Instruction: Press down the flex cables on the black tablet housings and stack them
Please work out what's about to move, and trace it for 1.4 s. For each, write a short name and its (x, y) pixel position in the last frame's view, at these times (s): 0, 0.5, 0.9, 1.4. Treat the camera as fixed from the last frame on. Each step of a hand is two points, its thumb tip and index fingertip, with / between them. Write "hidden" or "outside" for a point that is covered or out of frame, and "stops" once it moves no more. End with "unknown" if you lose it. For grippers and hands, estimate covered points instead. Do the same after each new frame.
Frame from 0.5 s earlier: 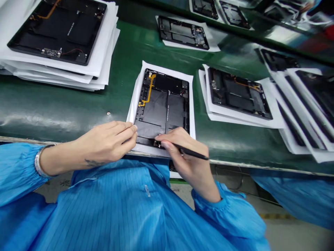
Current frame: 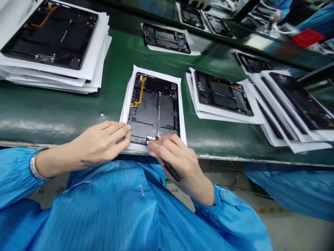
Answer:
black tweezers: (166, 164) (174, 151) (178, 152) (181, 154)
left hand: (123, 137)/(128, 135) (129, 136)/(140, 132) (130, 136)/(139, 132) (123, 129)/(140, 124)
right hand: (153, 151)/(146, 148) (156, 143)/(149, 142) (160, 145)/(152, 143) (161, 145)/(153, 144)

